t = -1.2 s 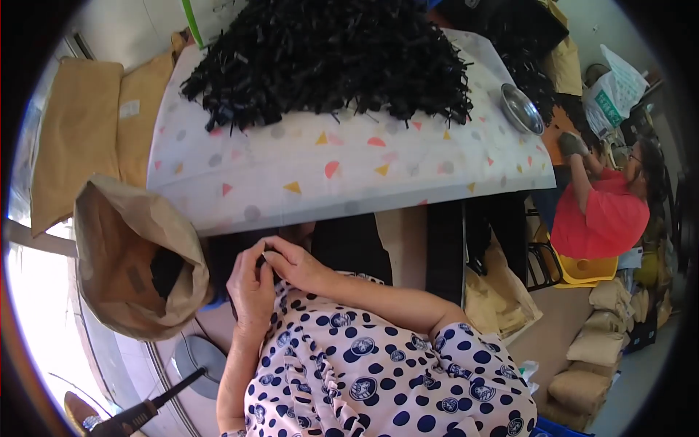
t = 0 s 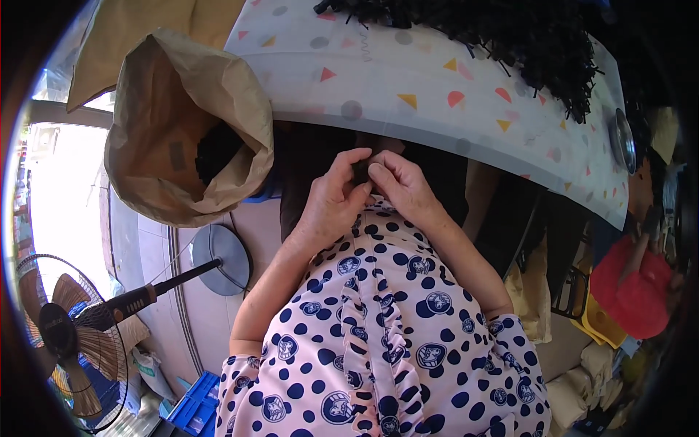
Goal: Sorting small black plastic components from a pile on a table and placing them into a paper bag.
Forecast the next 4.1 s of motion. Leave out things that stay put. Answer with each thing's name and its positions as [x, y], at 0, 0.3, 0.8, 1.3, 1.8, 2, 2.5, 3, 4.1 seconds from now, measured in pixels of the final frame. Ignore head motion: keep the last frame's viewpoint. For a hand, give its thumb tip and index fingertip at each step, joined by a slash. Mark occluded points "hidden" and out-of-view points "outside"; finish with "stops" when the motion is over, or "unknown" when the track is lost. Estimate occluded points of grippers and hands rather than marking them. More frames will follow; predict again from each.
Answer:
small black plastic component: [362, 170] [358, 168] [336, 157] [212, 140] hidden hidden hidden hidden hidden
small black plastic component: hidden hidden hidden [506, 70] [373, 108] [345, 137] [340, 154] [356, 167] [344, 148]
left hand: [365, 185]/[368, 151] [362, 181]/[361, 160] [334, 160]/[330, 138] [212, 147]/[208, 128] [372, 139]/[361, 96] [350, 150]/[347, 117] [355, 166]/[349, 138] [367, 179]/[363, 156] [336, 147]/[342, 123]
right hand: [366, 169]/[366, 171] [368, 173]/[362, 177] [384, 146]/[383, 144] [502, 77]/[507, 77] [397, 131]/[393, 127] [368, 160]/[364, 155] [373, 177]/[369, 168] [372, 173]/[366, 172] [381, 159]/[375, 157]

